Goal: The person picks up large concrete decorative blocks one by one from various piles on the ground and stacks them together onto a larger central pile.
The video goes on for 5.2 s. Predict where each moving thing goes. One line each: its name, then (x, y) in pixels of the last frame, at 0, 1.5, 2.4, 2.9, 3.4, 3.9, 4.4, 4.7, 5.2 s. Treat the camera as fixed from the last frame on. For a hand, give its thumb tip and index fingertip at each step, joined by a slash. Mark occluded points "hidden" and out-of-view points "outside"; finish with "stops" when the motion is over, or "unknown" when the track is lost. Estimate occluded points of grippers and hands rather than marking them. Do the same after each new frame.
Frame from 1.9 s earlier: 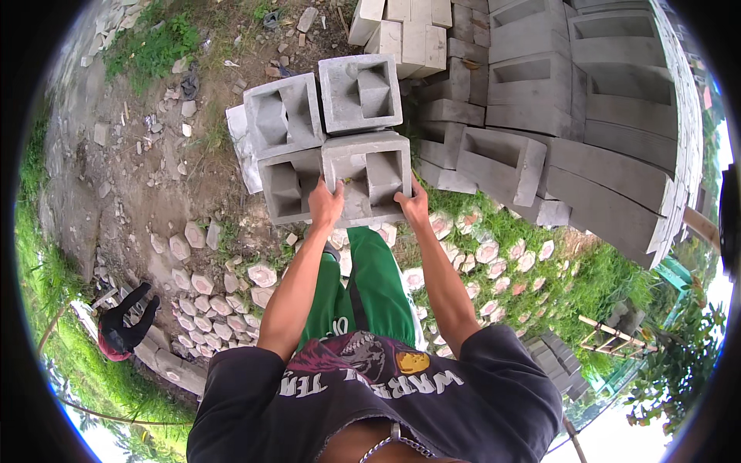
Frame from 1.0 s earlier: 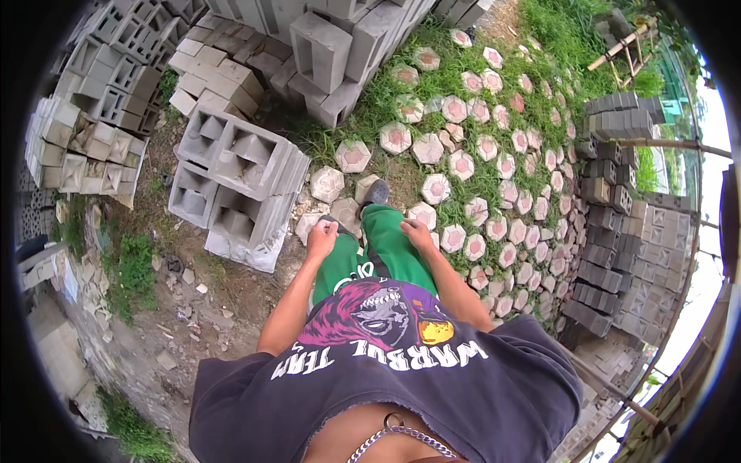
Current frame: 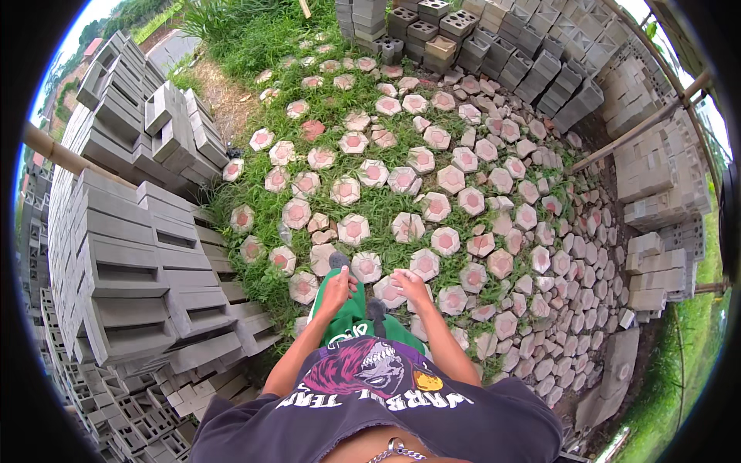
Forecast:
left hand: (344, 266)/(354, 283) (445, 95)/(442, 106) (491, 48)/(486, 54) (505, 40)/(502, 46) (509, 43)/(508, 48) (514, 47)/(510, 51) (544, 54)/(537, 58) (541, 60)/(536, 62) (539, 61)/(535, 62)
right hand: (395, 272)/(394, 269) (473, 106)/(469, 109) (499, 61)/(496, 65) (522, 50)/(520, 52) (527, 61)/(525, 67) (547, 64)/(546, 70) (559, 69)/(557, 80) (556, 69)/(554, 80) (554, 69)/(552, 77)

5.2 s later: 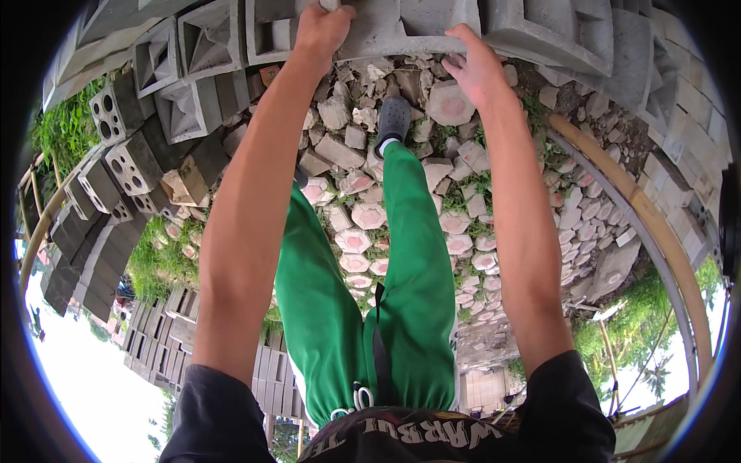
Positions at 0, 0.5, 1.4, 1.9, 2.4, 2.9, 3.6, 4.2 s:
light gray square decorative concrete block: (405, 25) (393, 19) (393, 24) (391, 219) (361, 285) (249, 374) (225, 400) (217, 400)
left hand: (351, 10)/(338, 9) outside/(330, 10) outside (309, 197)/(341, 186) (285, 273)/(311, 255) (200, 364)/(205, 354) (232, 404)/(221, 388) (247, 417)/(235, 403)
right hand: (446, 28)/(452, 29) (464, 35)/(458, 44) (447, 42)/(439, 40) (443, 225)/(439, 194) (414, 283)/(407, 253) (243, 356)/(252, 315) (189, 377)/(200, 356) (190, 379)/(199, 369)

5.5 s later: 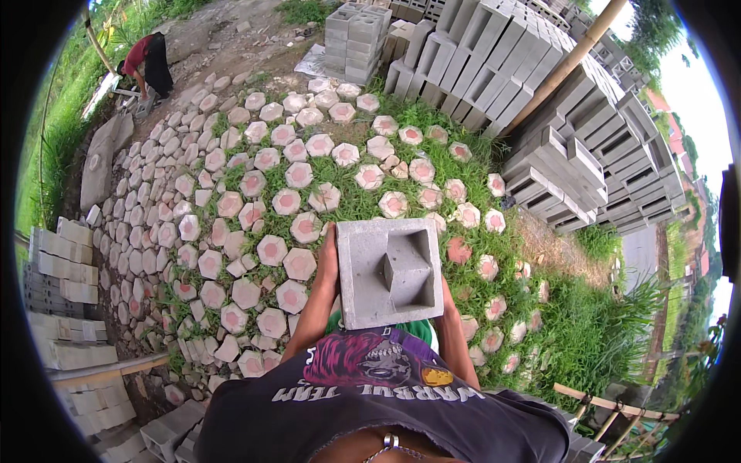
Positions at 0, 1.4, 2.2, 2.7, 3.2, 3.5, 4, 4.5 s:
light gray square decorative concrete block: (389, 271) (371, 79) (346, 25) outside outside outside outside outside
left hand: (331, 224)/(354, 228) (326, 77)/(342, 84) (315, 31)/(326, 39) (325, 6)/(334, 14) (340, 1)/(345, 10) (338, 4)/(343, 12) (345, 9)/(348, 16) (355, 18)/(353, 20)
right hand: (433, 266)/(418, 265) (402, 98)/(392, 106) (375, 48)/(364, 59) (377, 19)/(367, 30) (375, 8)/(370, 18) (364, 5)/(365, 15) (370, 13)/(370, 22) (376, 17)/(379, 27)

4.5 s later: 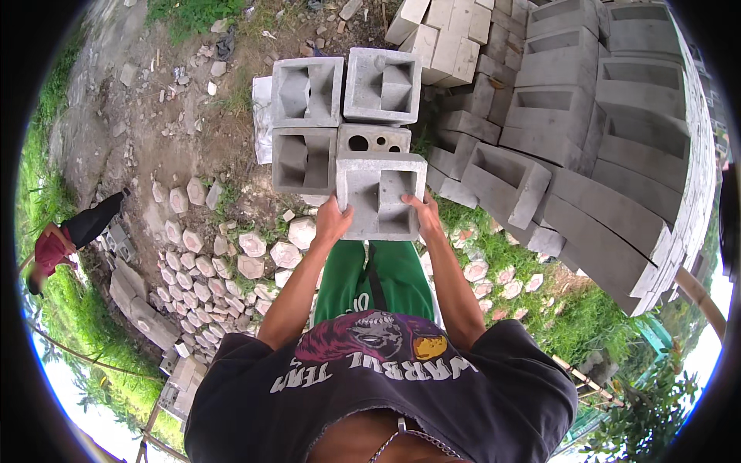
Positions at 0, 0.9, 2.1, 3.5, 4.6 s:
light gray square decorative concrete block: (381, 197) (370, 179) (423, 321) hidden hidden
left hand: (350, 205)/(341, 193) (346, 176)/(336, 164) (434, 362)/(433, 358) (486, 400)/(483, 399) (467, 424)/(472, 421)
right hand: (406, 199)/(412, 187) (394, 171)/(403, 167) (425, 371)/(415, 366) (474, 399)/(474, 395) (463, 422)/(464, 415)

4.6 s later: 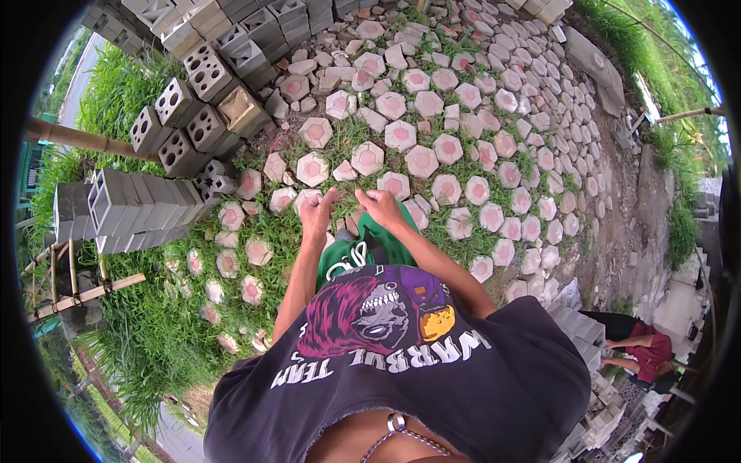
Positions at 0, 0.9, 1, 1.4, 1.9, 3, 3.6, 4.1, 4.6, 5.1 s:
left hand: (333, 190)/(329, 206) (339, 72)/(337, 76) (343, 66)/(339, 71) (352, 24)/(345, 30) outside/(345, 3) outside outside outside (350, 0)/(355, 4) (401, 10)/(382, 17)
right hand: (356, 193)/(365, 209) (356, 68)/(357, 73) (359, 66)/(360, 71) (369, 31)/(376, 44) (363, 3)/(365, 15) outside outside outside outside outside

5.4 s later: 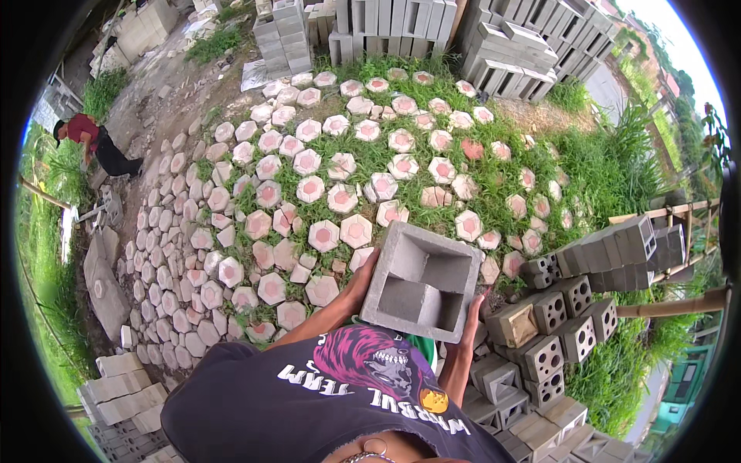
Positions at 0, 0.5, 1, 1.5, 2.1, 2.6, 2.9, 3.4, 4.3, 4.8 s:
darker gray square decorative concrete block: (423, 281) (418, 145) (361, 89) (299, 50) (253, 35) (231, 33) (226, 37) (236, 46) (263, 80) (262, 80)
left hand: (376, 250)/(395, 261) (365, 133)/(380, 148) (315, 93)/(330, 103) (265, 57)/(281, 68) (227, 47)/(240, 50) (212, 42)/(222, 47) (208, 45)/(217, 52) (226, 48)/(225, 56) (256, 86)/(253, 88) (256, 83)/(254, 83)
right hand: (482, 298)/(458, 287) (466, 139)/(447, 147) (391, 72)/(383, 85) (317, 38)/(322, 52) (267, 25)/(270, 33) (239, 27)/(243, 31) (234, 31)/(237, 33) (243, 43)/(245, 46) (271, 77)/(275, 77) (263, 82)/(266, 87)

